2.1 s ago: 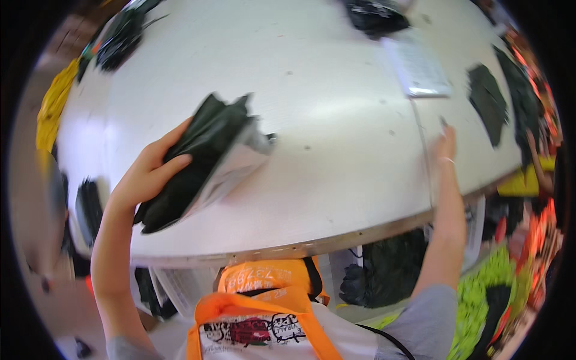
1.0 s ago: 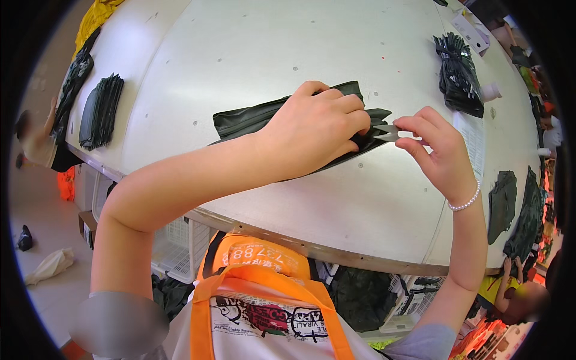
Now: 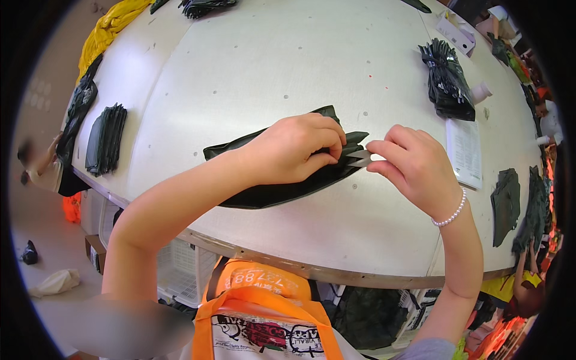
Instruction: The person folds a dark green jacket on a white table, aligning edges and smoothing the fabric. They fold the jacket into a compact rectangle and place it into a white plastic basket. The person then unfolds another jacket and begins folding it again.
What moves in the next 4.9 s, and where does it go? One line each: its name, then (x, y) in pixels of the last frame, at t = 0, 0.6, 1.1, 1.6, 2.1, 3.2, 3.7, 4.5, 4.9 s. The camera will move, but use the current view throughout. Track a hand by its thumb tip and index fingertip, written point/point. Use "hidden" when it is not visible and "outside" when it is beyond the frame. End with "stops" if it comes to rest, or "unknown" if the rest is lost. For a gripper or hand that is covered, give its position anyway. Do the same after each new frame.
dark green jacket pouch with white printed front: (284, 164) (276, 162) (291, 189) (290, 168) (290, 159) (305, 174) (308, 190) (323, 200) (334, 202)
pink thread snips: (364, 158) (347, 152) (454, 170) (441, 227) stops
left hand: (327, 161)/(329, 156) (328, 158)/(327, 152) (307, 191)/(299, 118) (293, 210)/(315, 189) (280, 198)/(297, 186) (306, 192)/(328, 187) (318, 229)/(337, 221) (307, 242)/(324, 223) (321, 250)/(324, 245)
right hand: (375, 169)/(382, 155) (357, 164)/(365, 155) (449, 170)/(453, 168) (300, 239)/(310, 220) (290, 201)/(287, 197) (325, 225)/(332, 225) (327, 250)/(327, 244) (314, 257)/(316, 255) (332, 261)/(333, 258)

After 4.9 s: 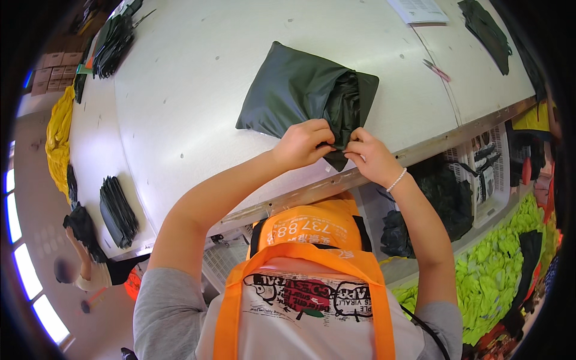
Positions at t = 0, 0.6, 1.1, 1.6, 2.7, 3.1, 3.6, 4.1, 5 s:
dark green jacket pouch with white printed front: (308, 99) (313, 129) (280, 145) (285, 150) (282, 138) (290, 139) (289, 144) (293, 147) (301, 148)
left hand: (330, 150)/(329, 143) (352, 151)/(364, 137) (324, 163)/(328, 140) (314, 140)/(313, 117) (326, 151)/(320, 122) (341, 151)/(319, 112) (311, 121)/(306, 97) (306, 117)/(307, 101) (294, 86)/(290, 92)
right hand: (349, 155)/(348, 152) (368, 167)/(370, 165) (335, 163)/(335, 152) (325, 121)/(324, 116) (333, 153)/(337, 142) (345, 149)/(347, 145) (327, 114)/(330, 99) (313, 111)/(314, 107) (317, 106)/(318, 103)

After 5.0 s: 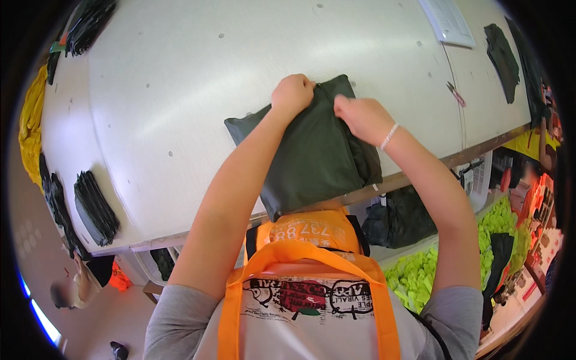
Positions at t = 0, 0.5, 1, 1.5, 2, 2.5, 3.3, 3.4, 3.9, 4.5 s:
dark green jacket pouch with white printed front: (308, 149) (297, 125) (324, 107) (269, 198) (225, 240) stops
white plastic basket: (213, 253) (213, 253) (213, 253) (213, 253) (211, 243) (212, 234) stops
dark green hooded jacket: hidden hidden hidden hidden hidden (402, 233) (423, 191) (423, 197) (482, 222) outside
left hand: (313, 84)/(306, 88) (323, 77)/(316, 80) (283, 162)/(252, 148) (233, 280)/(225, 281) (235, 295)/(239, 294) (238, 234)/(230, 226) (407, 185)/(388, 149) (408, 184)/(391, 147) (416, 195)/(407, 161) (392, 353)/(389, 346)
right hand: (342, 116)/(344, 113) (363, 189)/(365, 179) (360, 140)/(367, 130) (245, 261)/(234, 238) (233, 266)/(226, 256) (363, 238)/(366, 236) (398, 156)/(408, 151) (400, 158)/(404, 153) (449, 226)/(449, 219) (420, 310)/(413, 295)

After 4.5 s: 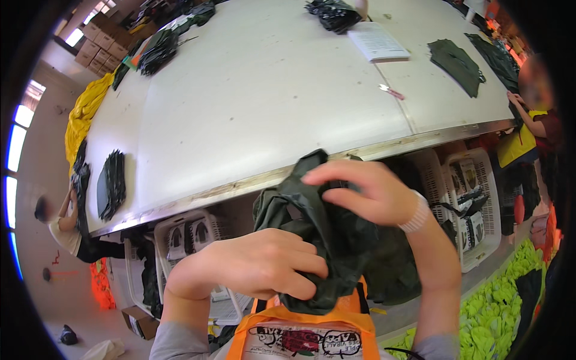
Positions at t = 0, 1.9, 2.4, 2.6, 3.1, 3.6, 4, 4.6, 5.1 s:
dark green hooded jacket: (328, 234) (404, 246) (228, 273) (116, 278) (190, 120) (245, 102) (235, 76) (215, 92) (227, 108)
left hand: (294, 298)/(292, 286) (289, 321)/(296, 307) (208, 244)/(210, 225) (89, 249)/(80, 236) (69, 124)/(66, 123) (190, 96)/(185, 104) (199, 98)/(190, 102) (227, 112)/(236, 107) (248, 119)/(252, 121)

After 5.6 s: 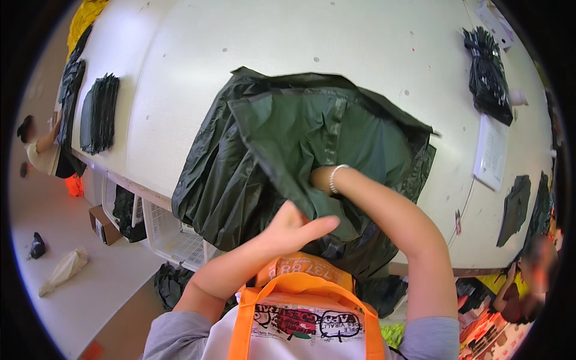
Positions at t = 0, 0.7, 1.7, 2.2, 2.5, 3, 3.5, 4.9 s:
left hand: (335, 219)/(339, 202) (251, 119)/(238, 120) (323, 195)/(322, 187) (323, 228)/(322, 224) (273, 145)/(251, 118) (270, 112)/(268, 99) (298, 145)/(291, 118) (354, 134)/(352, 119)
right hand: (312, 187)/(316, 185) (404, 179)/(401, 170) (407, 156)/(403, 157) (435, 156)/(441, 162) (335, 201)/(346, 191) (324, 217)/(327, 212) (368, 167)/(384, 151) (452, 168)/(458, 160)

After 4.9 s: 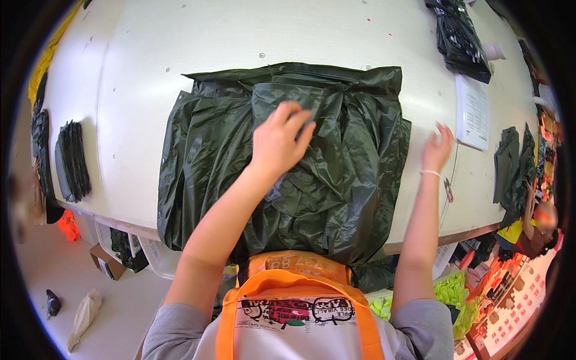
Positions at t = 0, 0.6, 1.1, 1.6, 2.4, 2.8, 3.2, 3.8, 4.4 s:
pink thread snips: (448, 190) (441, 150) (334, 102) (374, 105) (438, 190) stops
dark green hooded jacket: (288, 166) (290, 163) (285, 164) (286, 163) (277, 175) stops
left hand: (314, 128)/(309, 113) (314, 99)/(308, 90) (314, 99)/(308, 93) (310, 102)/(304, 86) (298, 153)/(308, 132) (297, 146)/(308, 134) (292, 135)/(308, 132) (302, 176)/(304, 157) (293, 157)/(293, 147)
right hand: (432, 137)/(437, 127) (434, 157)/(438, 152) (325, 107)/(333, 100) (372, 109)/(379, 105) (310, 182)/(310, 171) (309, 196)/(305, 178) (306, 194)/(308, 178) (307, 142)/(314, 142) (302, 141)/(307, 140)

